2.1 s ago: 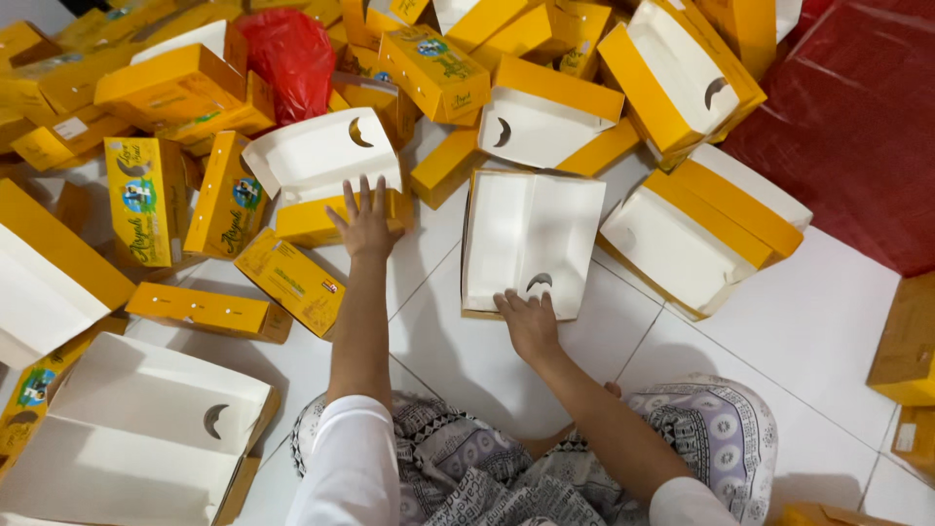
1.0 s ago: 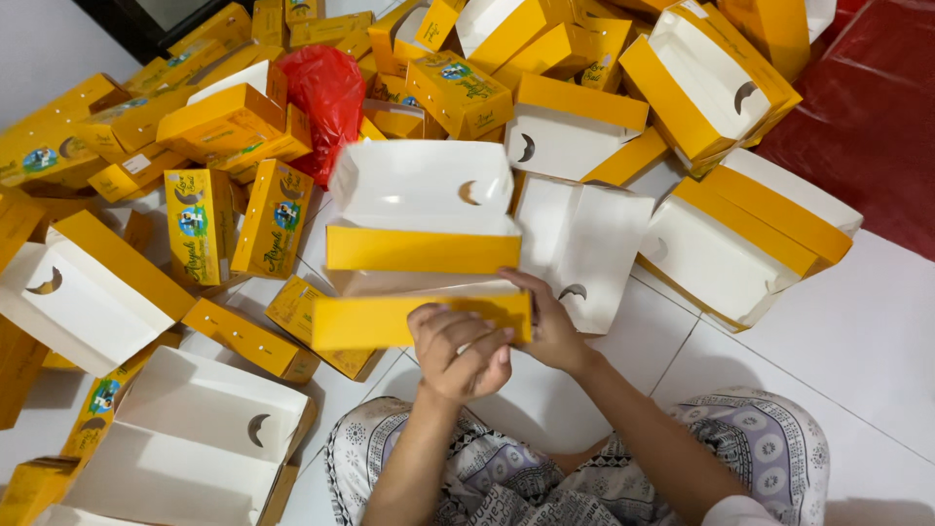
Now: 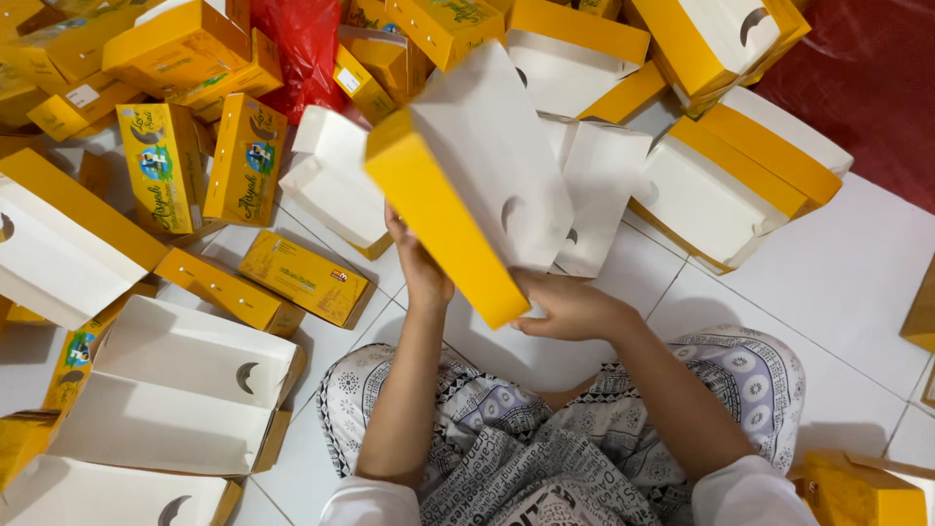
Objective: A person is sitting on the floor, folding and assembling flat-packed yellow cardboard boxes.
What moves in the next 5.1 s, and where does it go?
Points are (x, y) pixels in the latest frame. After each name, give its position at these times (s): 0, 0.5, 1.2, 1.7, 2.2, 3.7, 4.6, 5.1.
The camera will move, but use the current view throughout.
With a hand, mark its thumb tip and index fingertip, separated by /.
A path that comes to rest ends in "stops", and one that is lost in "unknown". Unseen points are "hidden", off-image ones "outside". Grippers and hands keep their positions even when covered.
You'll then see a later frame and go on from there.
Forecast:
yellow cardboard box with open lid: (467, 183) (515, 197) (529, 225) (533, 205) (561, 252) (606, 139) (574, 213) (561, 209)
yellow cardboard box with open lid: (333, 183) (333, 183) (333, 183) (333, 183) (333, 183) (333, 183) (369, 194) (484, 169)
stack of nested open yellow boxes: (592, 197) (592, 197) (592, 197) (592, 197) (592, 197) (562, 242) (500, 309) (500, 309)
left hand: (413, 232)/(398, 199) (521, 294)/(456, 203) (465, 246)/(481, 228) (471, 267)/(525, 252) (525, 289)/(535, 231) (518, 295)/(503, 273) (428, 244)/(426, 229) (482, 266)/(477, 279)
right hand: (516, 327)/(501, 302) (543, 307)/(527, 299) (543, 284)/(592, 203) (529, 320)/(560, 225) (580, 251)/(591, 202) (556, 232)/(536, 217) (552, 291)/(530, 272) (491, 260)/(484, 257)

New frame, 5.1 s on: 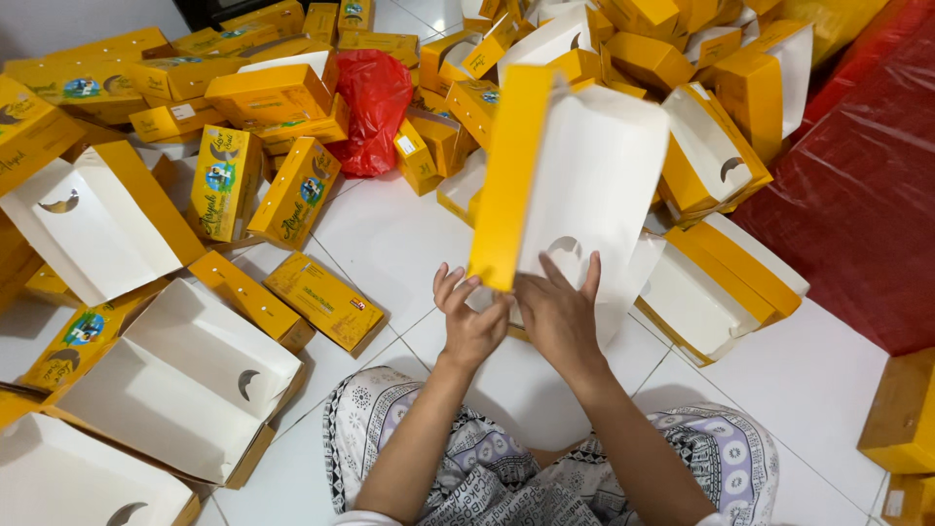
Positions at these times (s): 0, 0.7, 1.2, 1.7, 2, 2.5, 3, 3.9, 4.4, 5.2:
yellow cardboard box with open lid: (583, 265) (580, 216) (580, 216) (580, 216) (580, 216) (580, 216) hidden hidden hidden hidden
yellow cardboard box with open lid: (570, 190) (602, 292) (590, 285) (576, 328) (574, 339) (563, 283) (620, 240) (574, 290) (571, 289) (389, 225)
stack of nested open yellow boxes: (584, 285) (584, 285) (584, 285) (584, 285) (584, 285) (584, 285) (565, 276) (573, 293) (567, 291) (384, 230)
left hand: (511, 301)/(505, 311) (485, 330)/(543, 288) (550, 340)/(527, 271) (565, 368)/(540, 287) (535, 347)/(548, 311) (510, 283)/(519, 260) (518, 324)/(499, 308) (513, 338)/(494, 335) (502, 334)/(492, 336) (396, 311)/(383, 329)
right hand: (517, 299)/(512, 296) (584, 342)/(565, 325) (556, 401)/(528, 365) (557, 355)/(596, 308) (587, 360)/(602, 325) (567, 422)/(524, 396) (561, 303)/(546, 281) (534, 361)/(521, 332) (536, 356)/(518, 333) (525, 370)/(517, 346)

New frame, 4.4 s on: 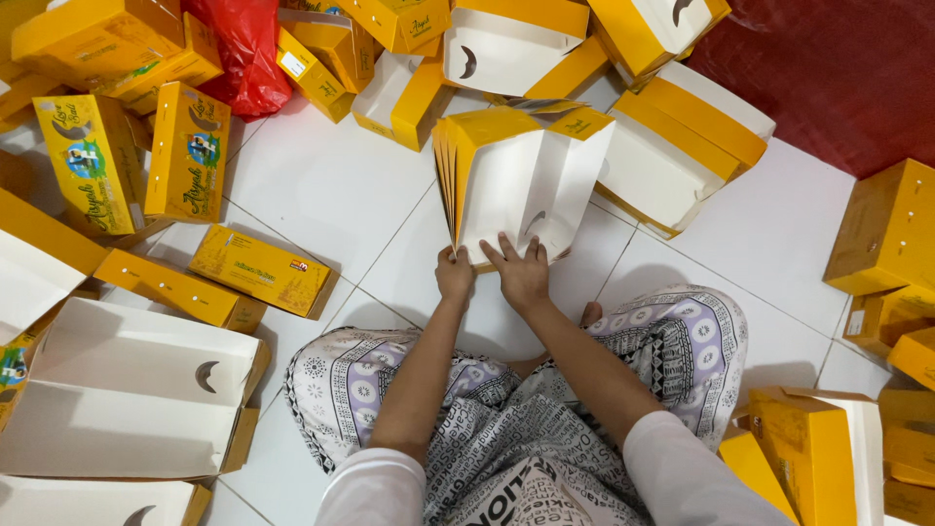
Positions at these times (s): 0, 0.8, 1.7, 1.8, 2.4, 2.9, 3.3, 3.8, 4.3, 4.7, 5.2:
yellow cardboard box with open lid: (526, 187) (307, 161) (317, 149) stops
stack of nested open yellow boxes: (519, 193) (300, 171) (311, 157) stops
yellow cardboard box with open lid: (511, 44) (511, 44) (511, 44) (531, 40) (607, 95) (560, 191) (516, 169) (539, 197) (500, 228) (475, 200) (446, 197)
yellow cardboard box with open lid: (402, 98) (402, 98) (425, 89) (435, 97) (516, 161) (522, 128) stops
left hand: (465, 251)/(457, 254) (347, 255)/(340, 275) (449, 148)/(431, 121) (465, 155)/(447, 127) (511, 233)/(505, 203) (509, 309)/(441, 200) (465, 224)/(453, 193) (529, 289)/(509, 239) (451, 202)/(492, 217) (426, 191)/(431, 193) (422, 191)/(429, 198)
right hand: (504, 265)/(481, 247) (497, 281)/(485, 258) (527, 149)/(530, 107) (532, 154)/(531, 118) (595, 176)/(602, 175) (597, 189)/(591, 178) (504, 230)/(530, 174) (517, 230)/(542, 183) (513, 259)/(500, 251) (554, 277)/(510, 208) (503, 319)/(475, 305)

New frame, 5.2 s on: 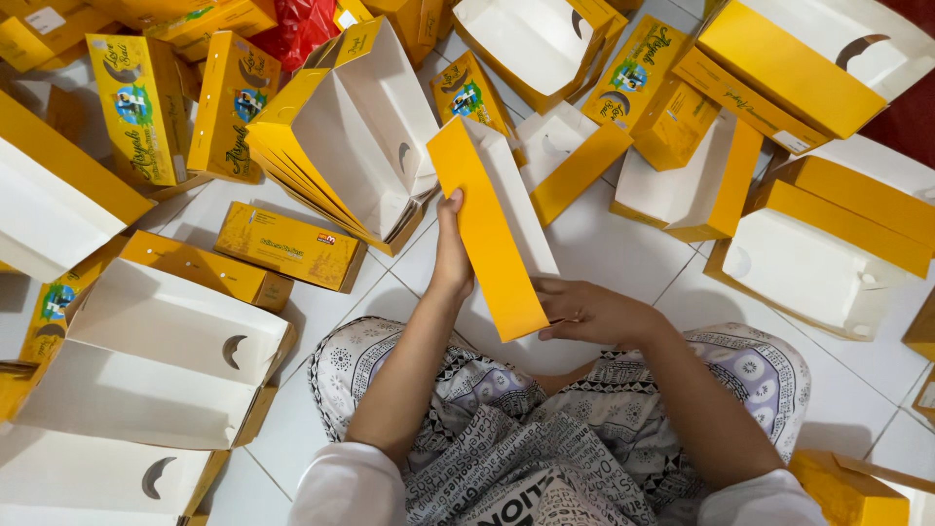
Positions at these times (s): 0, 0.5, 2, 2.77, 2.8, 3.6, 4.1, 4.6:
yellow cardboard box with open lid: (494, 226) (522, 232) (600, 169) (660, 187) (660, 187) (660, 187) (660, 187) (579, 186)
yellow cardboard box with open lid: (570, 158) (570, 158) (391, 112) (571, 169) (566, 168) (537, 225) (508, 200) (689, 165)
left hand: (465, 194)/(470, 194) (478, 217)/(473, 193) (381, 218)/(367, 231) (553, 275)/(459, 177) (553, 284)/(471, 175) (499, 220)/(514, 193) (449, 220)/(469, 214) (531, 249)/(502, 221)
right hand: (534, 345)/(507, 326) (533, 324)/(511, 314) (556, 272)/(543, 257) (567, 258)/(551, 244) (562, 264)/(544, 250) (565, 243)/(601, 190) (558, 353)/(519, 293) (606, 224)/(585, 231)

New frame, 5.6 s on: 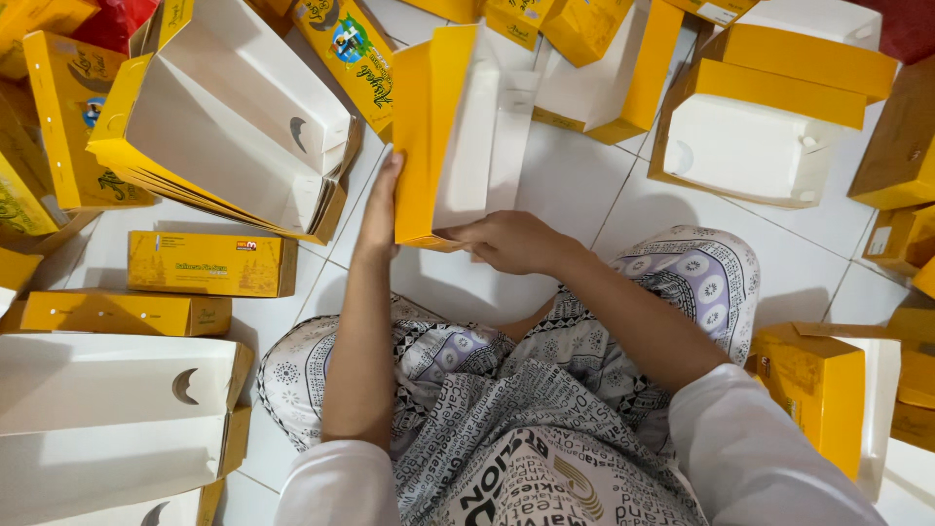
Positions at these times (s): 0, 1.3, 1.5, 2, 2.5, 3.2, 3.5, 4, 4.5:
yellow cardboard box with open lid: (450, 139) (500, 123) (500, 123) (500, 123) (500, 123) (500, 123) (500, 123) (475, 143) (530, 208)
yellow cardboard box with open lid: (611, 76) (507, 147) (468, 141) (444, 207) (432, 124) (455, 131) (463, 125) (584, 71) (513, 98)
left hand: (409, 134)/(406, 142) (525, 259)/(406, 168) (475, 233)/(393, 146) (399, 170)/(442, 174) (388, 178)/(428, 154) (492, 213)/(496, 224) (463, 222)/(492, 174) (443, 225)/(411, 183) (492, 251)/(456, 206)
right hand: (470, 255)/(436, 242) (542, 211)/(544, 195) (559, 139)/(515, 127) (480, 214)/(475, 174) (490, 217)/(473, 209) (531, 184)/(503, 164) (563, 168)/(522, 137) (542, 164)/(529, 135) (508, 199)/(491, 189)

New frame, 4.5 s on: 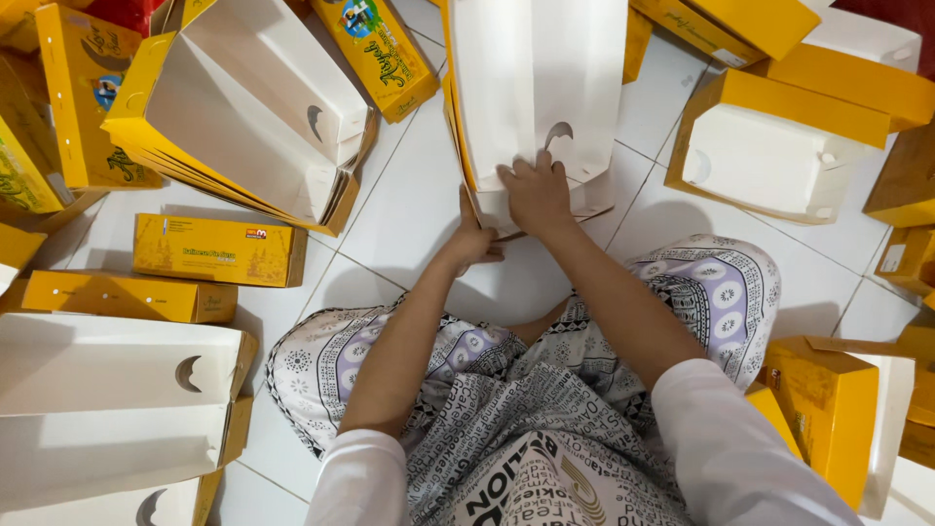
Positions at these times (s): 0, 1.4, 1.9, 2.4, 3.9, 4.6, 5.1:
yellow cardboard box with open lid: (541, 202) hidden (509, 134) (520, 202) hidden hidden hidden
yellow cardboard box with open lid: (533, 88) (558, 106) (590, 58) (589, 97) (586, 96) (596, 81) (596, 81)
yellow printed cardboard box: (375, 47) (375, 47) (375, 47) (375, 47) (465, 81) (453, 73) (405, 122)
left hand: (502, 243)/(467, 196) (466, 174)/(457, 162) (474, 182)/(433, 176) (484, 213)/(466, 199) (431, 160)/(409, 134) (503, 191)/(418, 117) (382, 206)/(420, 174)
right hand: (519, 191)/(502, 181) (522, 201)/(512, 204) (561, 136)/(553, 129) (517, 172)/(503, 156) (489, 185)/(498, 129) (519, 157)/(542, 100) (512, 157)/(495, 134)

